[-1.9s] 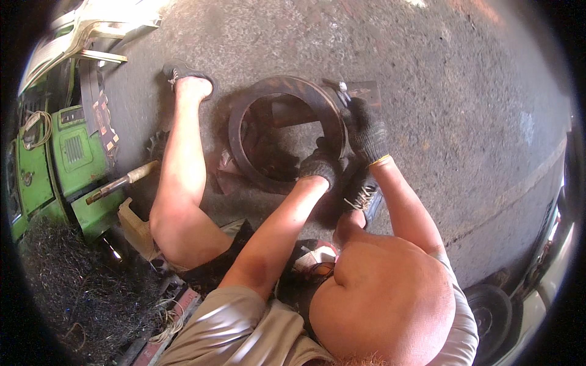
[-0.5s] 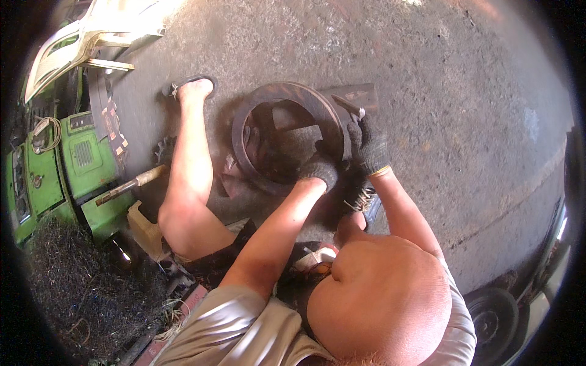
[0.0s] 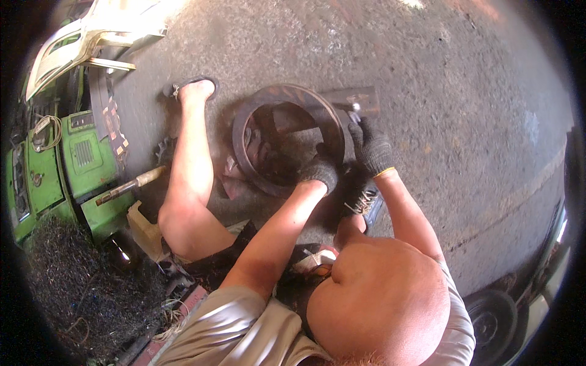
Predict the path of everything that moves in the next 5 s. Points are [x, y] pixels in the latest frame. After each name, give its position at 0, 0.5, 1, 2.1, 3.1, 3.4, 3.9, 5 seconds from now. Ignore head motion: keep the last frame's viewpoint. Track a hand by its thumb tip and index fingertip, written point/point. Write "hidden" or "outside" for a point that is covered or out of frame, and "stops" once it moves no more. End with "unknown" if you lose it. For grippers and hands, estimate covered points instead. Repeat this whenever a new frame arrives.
small steel hammer: [353, 116] [342, 109] [343, 109] [335, 102] [343, 102] [335, 100] [340, 95] [334, 93]
right hand: [352, 128]/[359, 123] [345, 122]/[352, 116] [345, 122]/[352, 114] [340, 116]/[346, 108] [341, 117]/[347, 110] [337, 115]/[345, 109] [336, 112]/[344, 105] [333, 109]/[341, 102]

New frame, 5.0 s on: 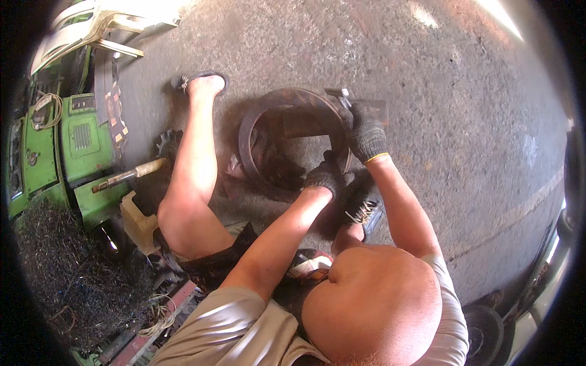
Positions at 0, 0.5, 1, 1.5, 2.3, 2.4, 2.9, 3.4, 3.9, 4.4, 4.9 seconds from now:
small steel hammer: [345, 102] [339, 100] [339, 99] [338, 97] [329, 89] [328, 92] [327, 92] [346, 94] [343, 108] [339, 101] [342, 101]
left hand: [352, 177]/[336, 149] [351, 176]/[331, 149] [350, 175]/[331, 150] [351, 176]/[336, 152] [352, 178]/[323, 150] [353, 178]/[322, 151] [353, 179]/[324, 151] [348, 176]/[334, 152] stops
right hand: [343, 119]/[351, 112] [340, 121]/[348, 108] [342, 117]/[348, 109] [340, 114]/[348, 107] [334, 106]/[341, 98] [333, 105]/[340, 98] [331, 104]/[339, 99] [343, 109]/[351, 104] [344, 122]/[352, 116] [343, 117]/[348, 108] [343, 118]/[351, 112]

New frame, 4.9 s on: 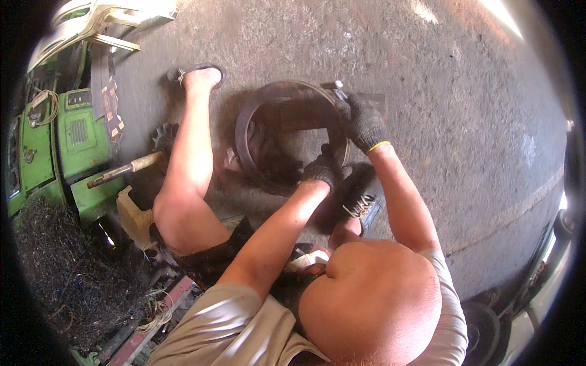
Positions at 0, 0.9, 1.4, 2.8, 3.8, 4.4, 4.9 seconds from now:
small steel hammer: [341, 94] [347, 101] [347, 97] [354, 106] stops
right hand: [341, 111]/[349, 105] [345, 116]/[350, 109] [346, 113]/[351, 104] [350, 113]/[357, 110] stops

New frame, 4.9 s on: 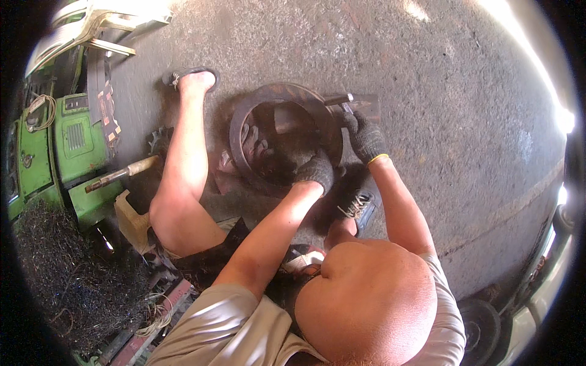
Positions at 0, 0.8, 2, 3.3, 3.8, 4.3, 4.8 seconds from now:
small steel hammer: [346, 108] [345, 111] [351, 111] [359, 112] [343, 103] [342, 99] [336, 97]
left hand: [339, 165]/[322, 143] [332, 157]/[329, 145] [330, 153]/[330, 142] [328, 165]/[324, 158] [341, 169]/[325, 151] stops
right hand: [345, 117]/[351, 112] [345, 120]/[352, 118] [347, 120]/[350, 110] [357, 122]/[360, 115] [345, 114]/[350, 110] [339, 110]/[347, 106] [337, 110]/[346, 106]

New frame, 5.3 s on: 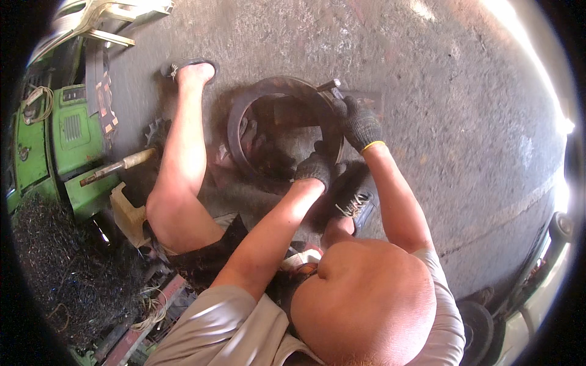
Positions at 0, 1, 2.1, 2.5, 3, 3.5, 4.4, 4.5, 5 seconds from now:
small steel hammer: [336, 93] [332, 85] [354, 97] [348, 96] [349, 102] [346, 103] [347, 105] [351, 95] [343, 84]
left hand: [341, 156]/[332, 149] [342, 169]/[325, 146] [336, 158]/[317, 145] [333, 153]/[329, 148] stops
right hand: [338, 106]/[346, 98] [337, 97]/[346, 96] [353, 116]/[360, 107] [348, 114]/[352, 104] [348, 117]/[354, 109] [346, 117]/[354, 112] [347, 116]/[354, 108] [347, 110]/[353, 104] [340, 99]/[347, 96]

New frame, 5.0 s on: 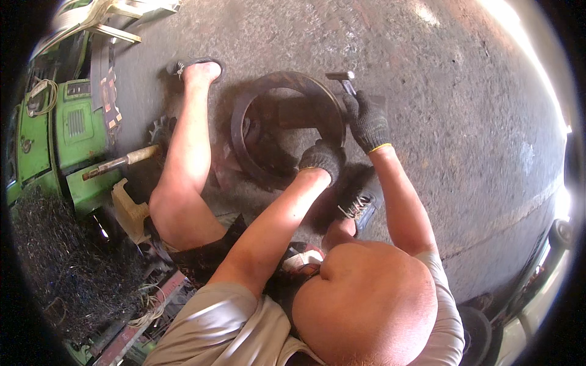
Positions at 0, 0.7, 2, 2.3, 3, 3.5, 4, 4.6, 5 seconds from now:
small steel hammer: [348, 87] [341, 86] [340, 87] [338, 83] [354, 80] [344, 88] [351, 93] [341, 90] [372, 121]
left hand: [336, 151]/[333, 147] [339, 153]/[334, 150] [339, 155]/[333, 147] [339, 152]/[335, 145] [337, 156]/[333, 150] [335, 155]/[332, 151] [336, 154]/[333, 151] [337, 155]/[332, 150] [300, 129]/[279, 112]
right hand: [345, 102]/[352, 99] [343, 97]/[351, 95] [339, 100]/[347, 97] [339, 98]/[346, 96] [351, 94]/[359, 95] [348, 100]/[354, 102] [349, 102]/[353, 99] [346, 99]/[352, 100] [354, 131]/[355, 133]

